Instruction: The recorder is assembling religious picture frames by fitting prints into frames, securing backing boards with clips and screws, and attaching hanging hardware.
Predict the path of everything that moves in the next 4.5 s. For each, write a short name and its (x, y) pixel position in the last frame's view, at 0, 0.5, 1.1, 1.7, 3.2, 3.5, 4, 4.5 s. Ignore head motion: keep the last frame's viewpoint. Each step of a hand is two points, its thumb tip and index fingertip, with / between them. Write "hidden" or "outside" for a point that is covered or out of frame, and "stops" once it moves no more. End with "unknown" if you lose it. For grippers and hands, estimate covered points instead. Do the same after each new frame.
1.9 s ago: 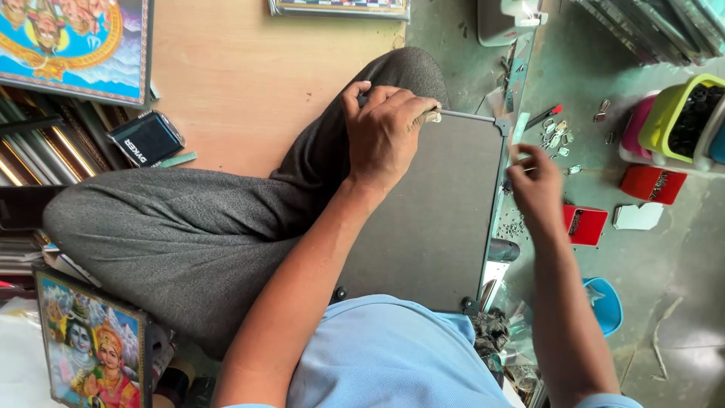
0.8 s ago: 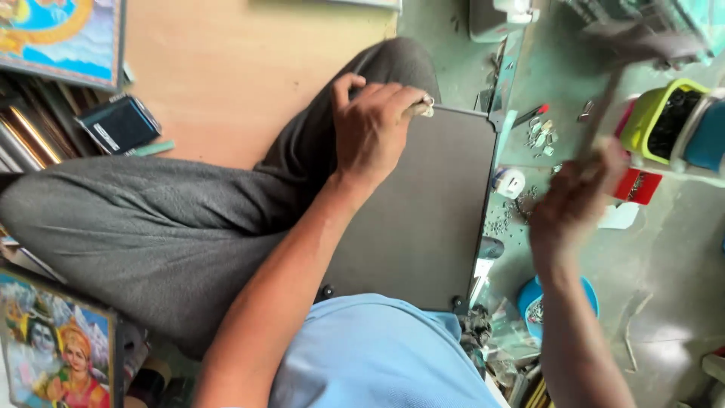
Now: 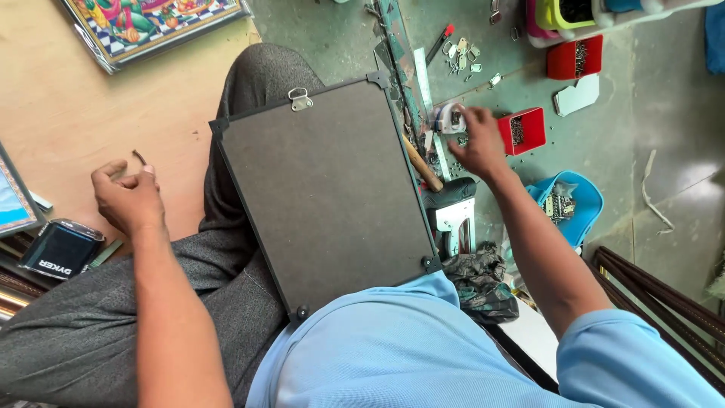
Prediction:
white tape measure: (450, 118) (495, 143) (495, 204) stops
left hand: (150, 172)/(125, 167) (131, 179)/(102, 176) (132, 177)/(117, 176) (134, 176)/(126, 175) (298, 154)/(261, 114) (302, 154)/(265, 113) (303, 157)/(264, 115) (298, 156)/(253, 118)
right hand: (449, 140)/(461, 101) (485, 161)/(507, 135) (475, 165)/(482, 157) (477, 154)/(478, 155) (506, 86)/(510, 86) (509, 97)/(509, 93) (458, 140)/(464, 134) (443, 101)/(442, 101)

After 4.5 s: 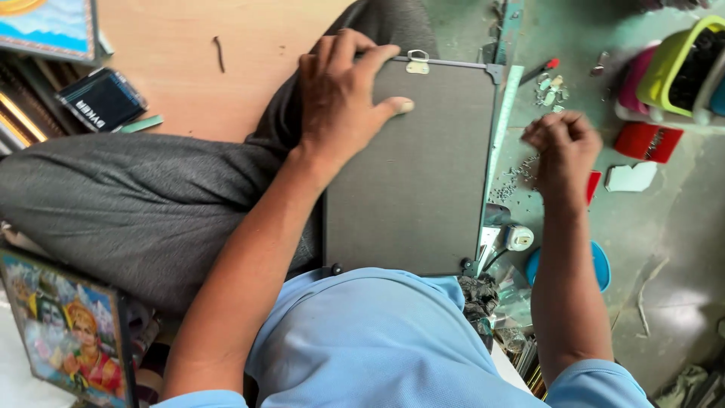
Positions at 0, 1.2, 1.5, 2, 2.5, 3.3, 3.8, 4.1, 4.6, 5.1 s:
left hand: (409, 108)/(393, 50) (398, 103)/(379, 43) (403, 106)/(385, 46) (404, 110)/(389, 49) (401, 112)/(388, 31) (400, 112)/(404, 58) (402, 109)/(391, 25) (403, 109)/(389, 25) (401, 111)/(386, 27) (401, 107)/(385, 33)
right hand: (547, 122)/(547, 121) (405, 71)/(404, 64) (413, 75)/(408, 57) (459, 77)/(456, 66) (391, 69)/(401, 59) (420, 66)/(424, 69) (403, 75)/(402, 61) (399, 72)/(401, 62) stops

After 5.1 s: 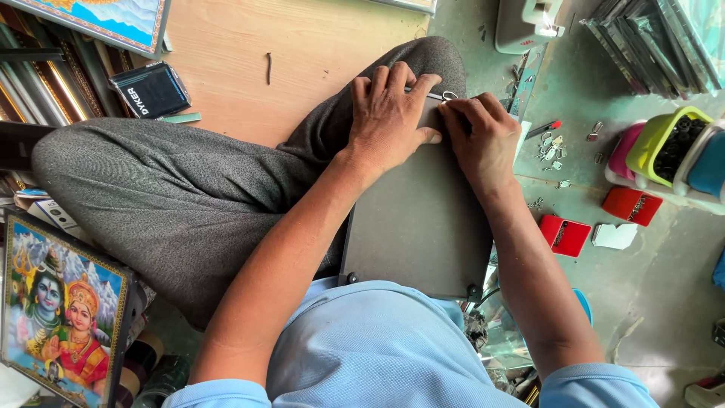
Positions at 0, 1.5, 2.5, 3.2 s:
black picture frame with deity print: (424, 198) (433, 196) (477, 303) (462, 185)
wooden-handled hammer: hidden (597, 121) (533, 126) hidden
left hand: (437, 140)/(435, 76) (444, 140)/(436, 91) (538, 196)/(540, 172) (491, 93)/(476, 66)
right hand: (443, 110)/(449, 103) (550, 176)/(541, 169) (486, 271)/(484, 234) (475, 244)/(470, 224)

